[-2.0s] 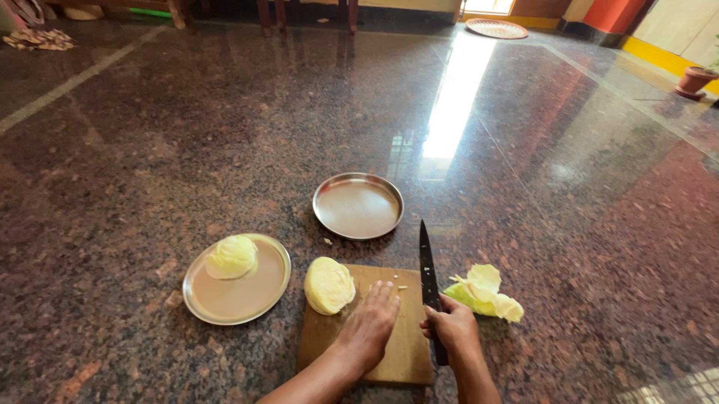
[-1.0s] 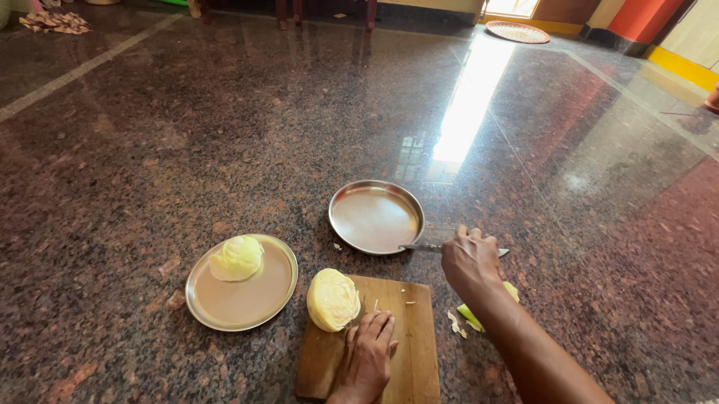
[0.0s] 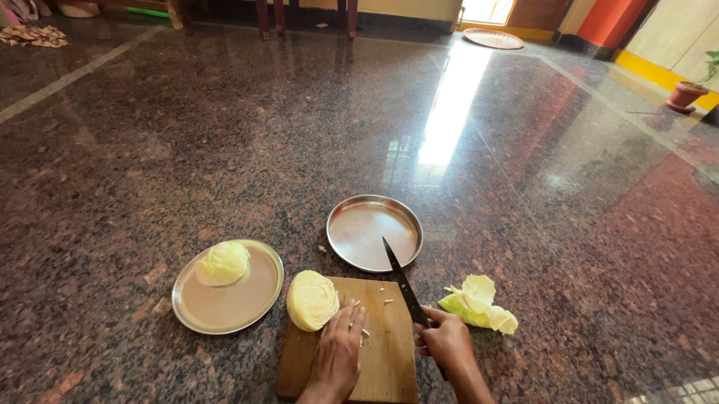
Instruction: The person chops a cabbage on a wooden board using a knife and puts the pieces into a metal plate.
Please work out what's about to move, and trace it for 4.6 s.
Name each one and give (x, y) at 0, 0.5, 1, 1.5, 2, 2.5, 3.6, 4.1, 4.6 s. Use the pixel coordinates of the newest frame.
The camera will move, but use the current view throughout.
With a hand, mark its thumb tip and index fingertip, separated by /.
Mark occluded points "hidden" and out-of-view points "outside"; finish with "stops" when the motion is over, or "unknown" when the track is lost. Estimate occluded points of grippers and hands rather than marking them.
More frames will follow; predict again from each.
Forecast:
black kitchen knife: (408, 294) (402, 300) (403, 316) (398, 313) (402, 300) (401, 297) (389, 305) (384, 316) (383, 313)
small bunch of chopped cabbage bits: (362, 330) (378, 329) (374, 326) (376, 322) (381, 324) (385, 327) (382, 319) stops
left hand: (347, 345)/(358, 307) (363, 341)/(378, 314) (373, 331)/(367, 301) (374, 326)/(368, 291) (360, 327)/(358, 289) (387, 334)/(379, 299) (376, 320)/(377, 304) (372, 320)/(373, 294) (369, 319)/(370, 298)
right hand: (415, 327)/(418, 309) (419, 328)/(415, 308) (424, 346)/(415, 327) (415, 344)/(410, 325) (417, 334)/(416, 314) (415, 330)/(412, 311) (394, 358)/(405, 335) (384, 372)/(398, 336) (385, 371)/(400, 331)

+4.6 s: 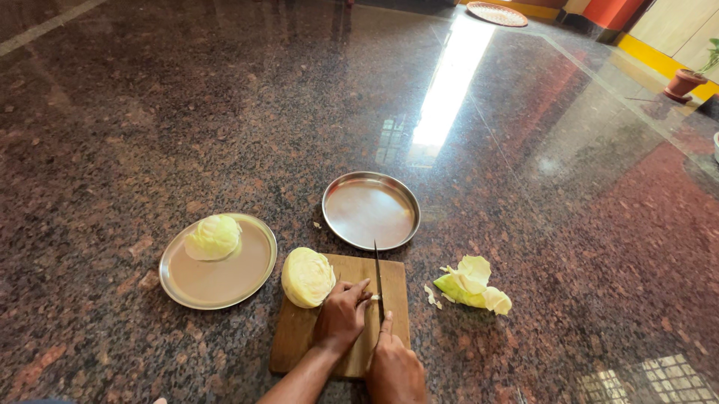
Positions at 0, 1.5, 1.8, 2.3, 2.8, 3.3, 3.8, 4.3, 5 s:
black kitchen knife: (380, 294) (375, 293) (368, 294) (366, 294) (362, 297) (373, 303) (366, 303) (352, 326) (341, 321)
left hand: (365, 300)/(367, 279) (358, 301)/(359, 285) (359, 303)/(358, 286) (354, 304)/(357, 288) (350, 311)/(347, 290) (354, 307)/(353, 289) (360, 321)/(367, 320) (338, 354)/(331, 340) (329, 351)/(329, 374)
right hand: (380, 351)/(396, 312) (377, 343)/(391, 307) (374, 350)/(383, 307) (369, 345)/(382, 311) (367, 347)/(379, 312) (373, 331)/(377, 310) (357, 340)/(366, 315) (398, 338)/(360, 295) (365, 347)/(354, 290)

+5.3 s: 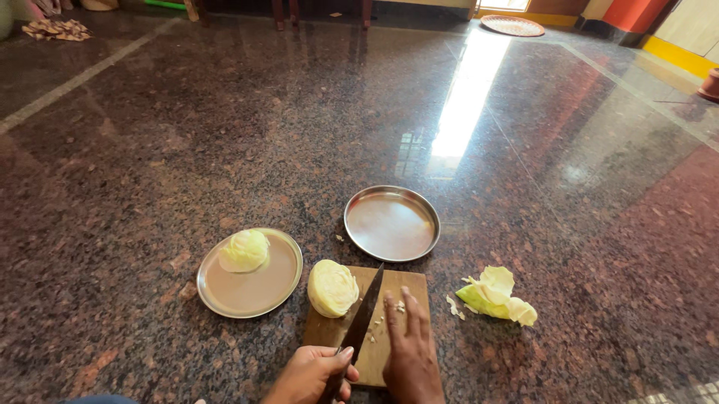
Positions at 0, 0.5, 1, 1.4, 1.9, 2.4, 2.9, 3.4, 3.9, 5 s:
black kitchen knife: (361, 321) (371, 281) (340, 248) (335, 241) (338, 243) (339, 242) (336, 238) (341, 241) (342, 238) (341, 246)
small bunch of chopped cabbage bits: (400, 306) (391, 305) (391, 305) (379, 319) (389, 303) (397, 289) (404, 278) (384, 230) stops
left hand: (352, 349)/(353, 373) (349, 309)/(352, 320) (329, 266)/(335, 278) (326, 260)/(332, 275) (329, 263)/(336, 278) (329, 264)/(336, 279) (329, 260)/(336, 275) (332, 261)/(338, 276) (335, 260)/(343, 274) (334, 263)/(340, 279)
right hand: (404, 354)/(384, 292) (406, 307)/(392, 289) (409, 308)/(400, 289) (394, 333)/(395, 309) (376, 326)/(365, 302) (379, 336)/(375, 321) (417, 285)/(413, 278) (397, 207)/(397, 202) (395, 269)/(392, 264) (381, 320)/(382, 318)

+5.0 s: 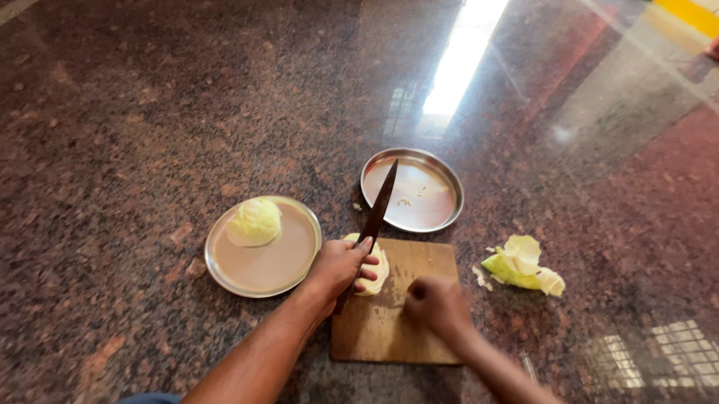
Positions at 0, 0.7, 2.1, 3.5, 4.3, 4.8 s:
black kitchen knife: (374, 220) (374, 215) (487, 242) (491, 234) (454, 245) (469, 266)
cabbage half with flat cut face: (371, 266) (371, 266) (363, 265) (406, 272) (380, 259) (403, 272)
left hand: (369, 239)/(374, 256) (367, 232)/(374, 253) (370, 256)/(333, 260) (416, 298)/(402, 245) (343, 245)/(394, 247) (380, 256)/(408, 260)
right hand: (413, 296)/(413, 294) (419, 182)/(421, 169) (483, 271)/(469, 267) (482, 262)/(470, 259) (424, 274)/(423, 285) (430, 282)/(443, 285)

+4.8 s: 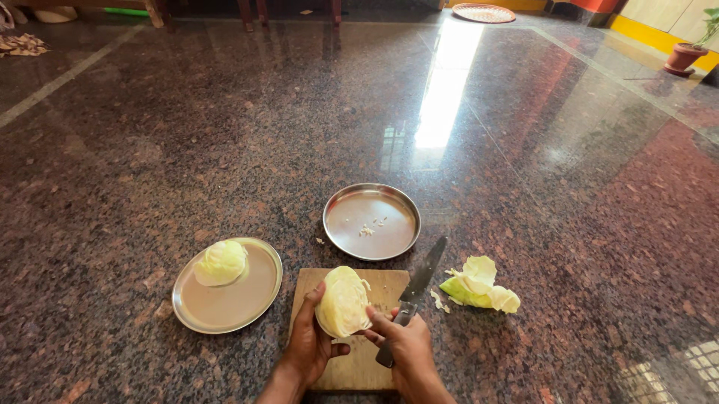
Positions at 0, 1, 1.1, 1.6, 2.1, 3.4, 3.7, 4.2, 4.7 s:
black kitchen knife: (415, 291) (416, 282) (416, 284) (391, 276) (393, 278) (375, 252) (406, 243) (398, 288) (395, 295)
cabbage half with flat cut face: (343, 301) (352, 305) (350, 305) (314, 299) stops
thin cabbage leaf strips: hidden (377, 334) (376, 333) (374, 330) (374, 326) (386, 283) stops
left hand: (316, 286)/(349, 289) (362, 325)/(348, 295) (361, 324)/(348, 296) (324, 310)/(308, 291) (325, 313)/(307, 293) (325, 308)/(302, 291) (325, 308)/(302, 288) (330, 309)/(303, 287) (330, 310)/(303, 287)
right hand: (377, 309)/(393, 312) (380, 321)/(397, 311) (381, 320)/(397, 310) (375, 319)/(390, 309) (374, 327)/(400, 325) (396, 281)/(402, 280) (399, 282)/(406, 271) (396, 323)/(413, 308) (394, 331)/(416, 300)

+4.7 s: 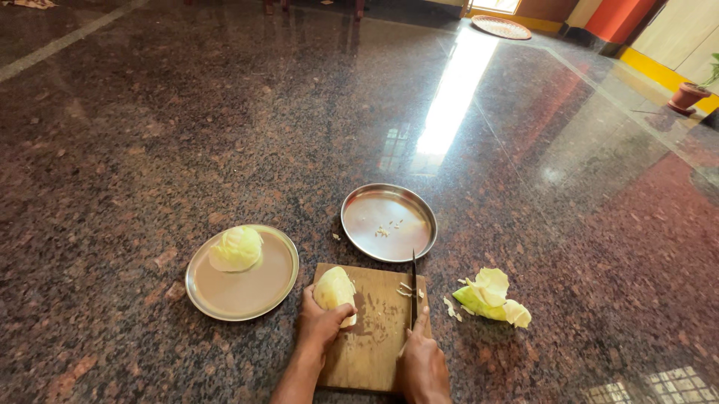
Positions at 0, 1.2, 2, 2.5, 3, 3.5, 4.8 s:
black kitchen knife: (413, 299) (406, 296) (421, 293) (397, 294) (416, 285) (432, 284) (408, 297)
cabbage half with flat cut face: (335, 294) (337, 296) (336, 294) (366, 292) (366, 297) (372, 324) (362, 316)
left hand: (353, 308)/(323, 282) (353, 310)/(323, 283) (350, 310)/(321, 282) (379, 305)/(362, 284) (351, 329)/(358, 268) (363, 363)/(373, 280) (356, 340)/(356, 285)
right hand: (410, 334)/(434, 305) (400, 344)/(419, 299) (419, 320)/(420, 305) (396, 333)/(401, 302) (415, 323)/(422, 295) (426, 314)/(431, 287) (407, 333)/(409, 343)

